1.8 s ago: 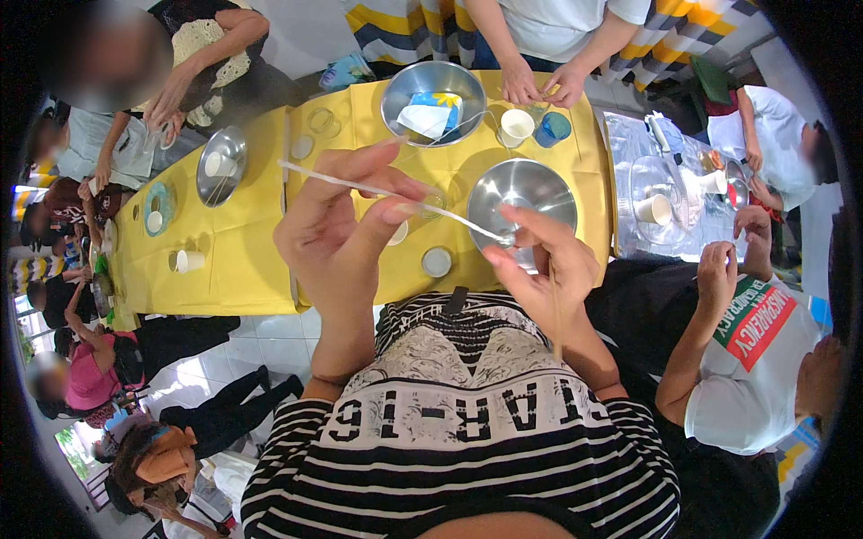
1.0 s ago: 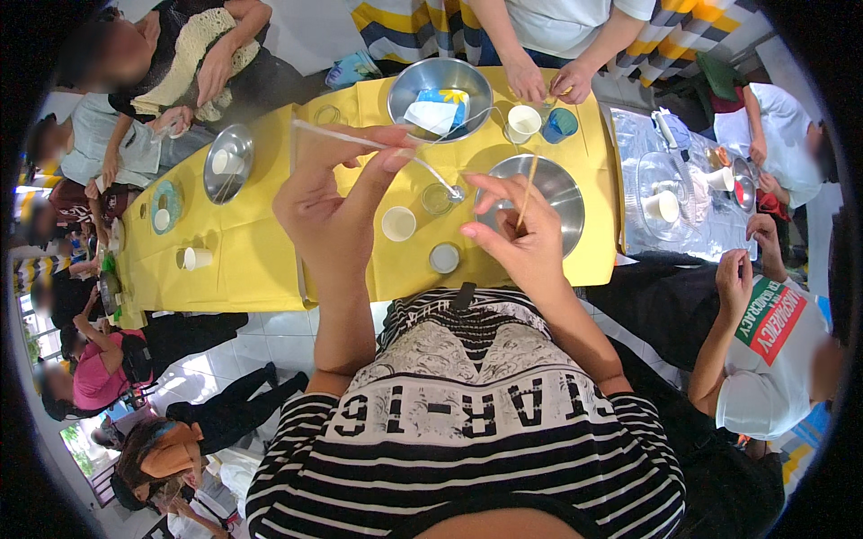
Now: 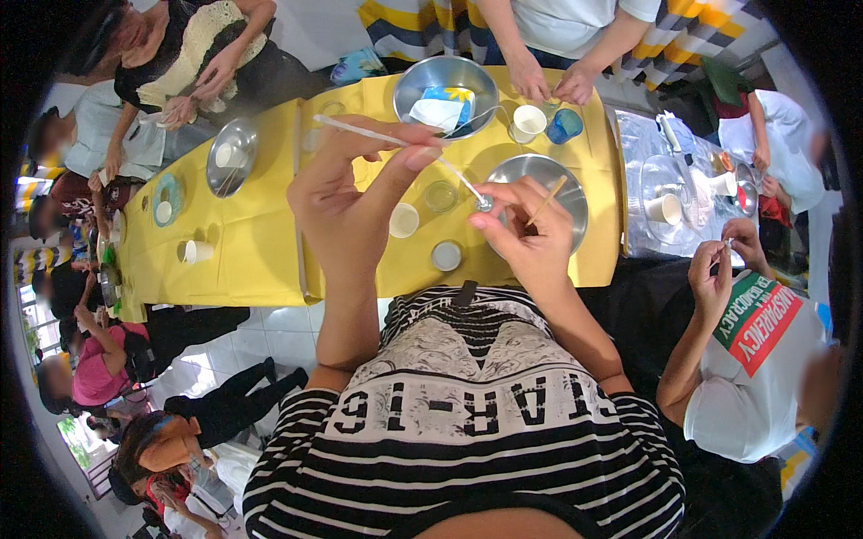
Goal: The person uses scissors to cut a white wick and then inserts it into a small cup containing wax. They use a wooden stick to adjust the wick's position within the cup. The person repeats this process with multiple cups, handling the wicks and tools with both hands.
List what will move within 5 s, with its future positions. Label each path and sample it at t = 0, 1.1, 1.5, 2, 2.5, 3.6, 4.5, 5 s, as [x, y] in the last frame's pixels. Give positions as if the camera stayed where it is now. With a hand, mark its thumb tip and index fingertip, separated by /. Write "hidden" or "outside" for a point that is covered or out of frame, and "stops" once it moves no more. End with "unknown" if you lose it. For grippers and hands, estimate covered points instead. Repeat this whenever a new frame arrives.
white wick with metal tab: [403, 144] [471, 185] [495, 193] [530, 169] [519, 206] [490, 225] [502, 278] [501, 292]
thin wooden stick: [543, 203] [529, 205] [524, 205] [567, 188] [550, 195] hidden [530, 295] [526, 317]
left hand: [428, 151]/[415, 144] [486, 204]/[485, 189] [484, 204]/[488, 177] [489, 203]/[509, 200] [489, 211]/[518, 214] [481, 218]/[507, 222] [492, 204]/[520, 209] [503, 228]/[524, 246]
right hand: [470, 221]/[477, 186] [481, 222]/[485, 197] [497, 213]/[507, 203] [525, 195]/[530, 186] [517, 200]/[520, 188] [500, 222]/[498, 203] [508, 256]/[498, 249] [497, 274]/[484, 282]

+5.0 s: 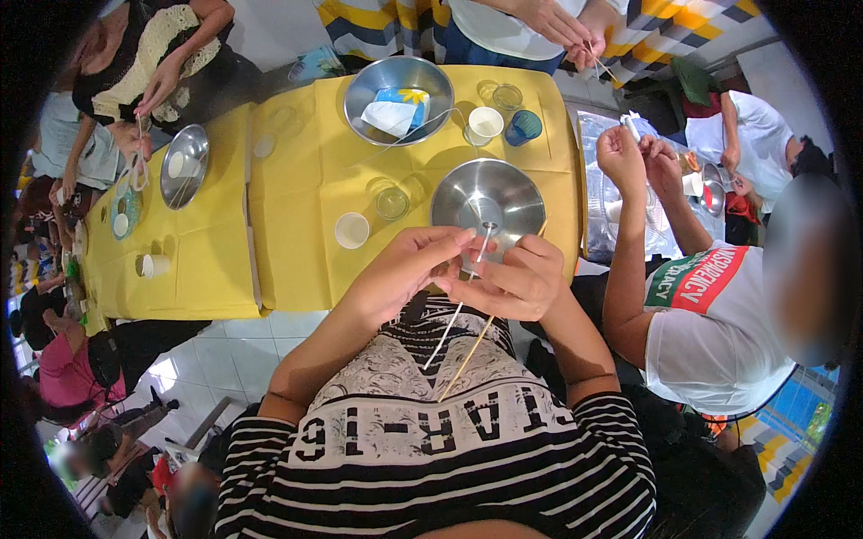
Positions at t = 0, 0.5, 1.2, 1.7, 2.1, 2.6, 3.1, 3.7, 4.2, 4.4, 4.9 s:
white wick with metal tab: [462, 298] [455, 268] [459, 262] [446, 274] [467, 262] [471, 257] [473, 244] [474, 239] stops
thin wooden stick: [489, 322] [497, 332] [588, 332] [582, 333] [599, 318] [581, 283] [561, 293] [559, 295] [569, 302] [581, 247] [568, 261]
left hand: [462, 233]/[484, 250] [458, 224]/[466, 224] [464, 269]/[472, 250] [468, 274]/[471, 254] [466, 272]/[472, 254] [459, 264]/[464, 246] [456, 254]/[464, 234] [457, 248]/[463, 230] stops
right hand: [458, 279]/[445, 290] [473, 271]/[453, 282] [487, 280]/[501, 227] [482, 282]/[493, 238] [494, 271]/[494, 241] [488, 261]/[488, 240] [487, 260]/[485, 225] [489, 255]/[488, 221] [498, 249]/[494, 218] [484, 253]/[482, 222] [481, 254]/[479, 221]

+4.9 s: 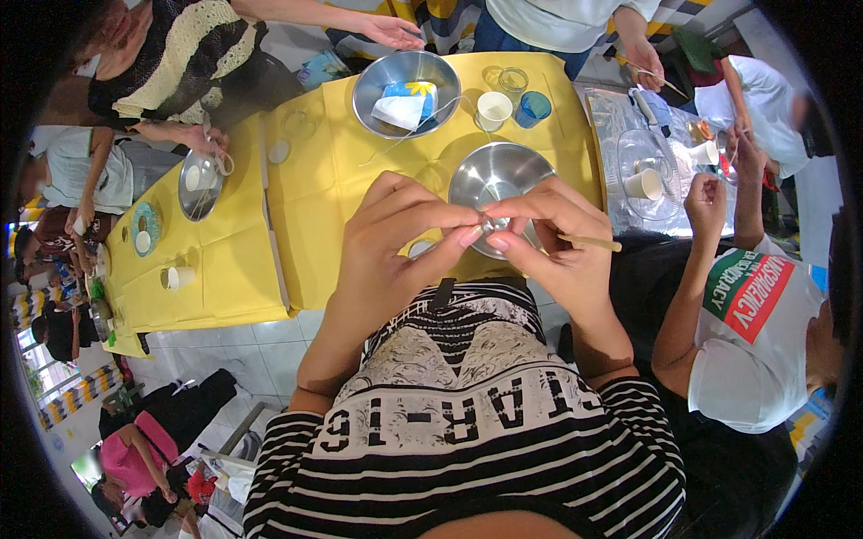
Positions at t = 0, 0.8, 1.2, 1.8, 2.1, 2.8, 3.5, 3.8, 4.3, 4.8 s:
white wick with metal tab: [481, 225] [476, 240] [475, 239] [468, 233] [471, 227] [462, 228] [460, 220] [415, 221] [491, 238] [414, 238]
thin wooden stick: [583, 241] [571, 198] [569, 222] [576, 226] [527, 284] [503, 291] [540, 266] [549, 207] [585, 252] [593, 259]
left hand: [466, 236]/[469, 218] [458, 248]/[467, 232] [458, 242]/[466, 228] [454, 234]/[462, 220] [450, 236]/[458, 218] [471, 247]/[475, 209] [466, 230]/[469, 197] [472, 238]/[476, 191] [474, 253]/[481, 207] [458, 250]/[462, 200]
right hand: [495, 239]/[490, 207] [490, 242]/[489, 231] [491, 244]/[487, 229] [491, 237]/[489, 217] [492, 236]/[494, 217] [492, 229]/[505, 219] [500, 220]/[508, 193] [483, 251]/[482, 203] [487, 256]/[489, 213] [486, 258]/[491, 210]

